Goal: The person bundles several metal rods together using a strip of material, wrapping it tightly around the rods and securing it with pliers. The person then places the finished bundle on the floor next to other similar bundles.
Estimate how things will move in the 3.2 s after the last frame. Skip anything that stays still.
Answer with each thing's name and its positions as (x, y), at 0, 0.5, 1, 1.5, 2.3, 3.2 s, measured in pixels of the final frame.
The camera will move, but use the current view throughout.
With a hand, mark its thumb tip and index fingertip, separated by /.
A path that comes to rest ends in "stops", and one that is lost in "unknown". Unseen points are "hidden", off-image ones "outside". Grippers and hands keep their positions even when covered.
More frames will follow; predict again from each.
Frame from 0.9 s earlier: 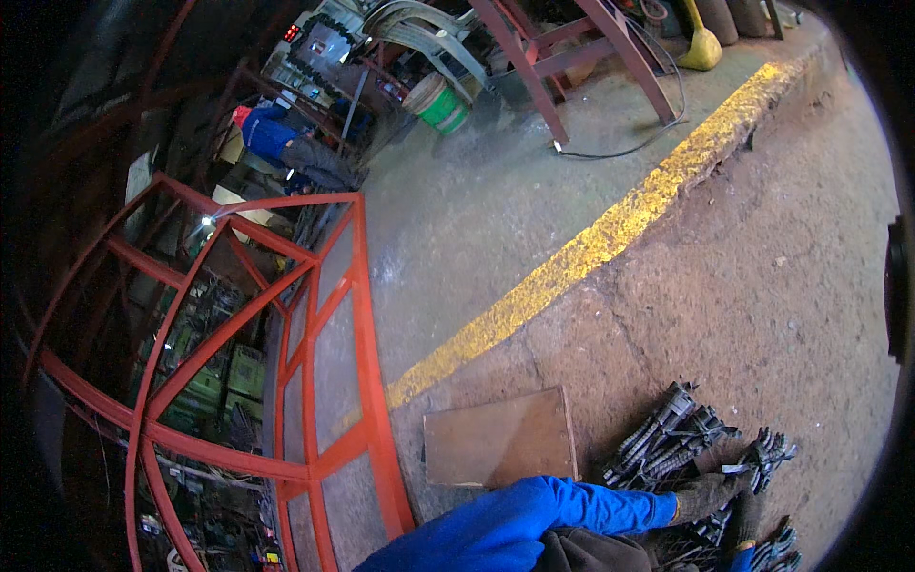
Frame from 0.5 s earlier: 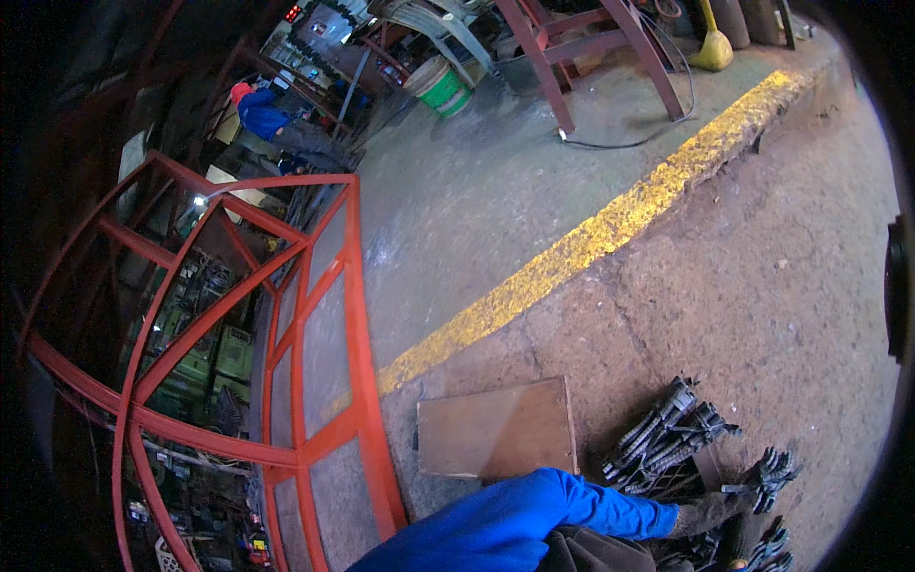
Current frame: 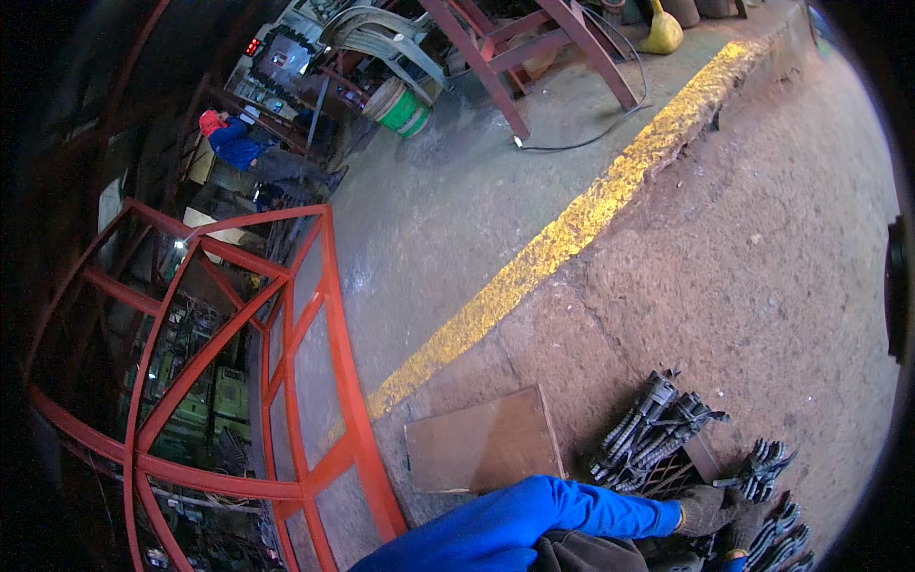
tied bundle of bent metal rods: (746, 486) (726, 477) (728, 474) (730, 485) (733, 480) (727, 471)
left hand: (735, 512)/(728, 504) (666, 454)/(627, 385) (664, 451)/(662, 394) (656, 460)/(663, 407) (652, 449)/(638, 389) (661, 447)/(641, 398)
right hand: (738, 494)/(761, 478) (710, 476)/(747, 490) (710, 473)/(767, 474) (705, 482)/(729, 492) (707, 481)/(731, 483) (701, 479)/(724, 483)

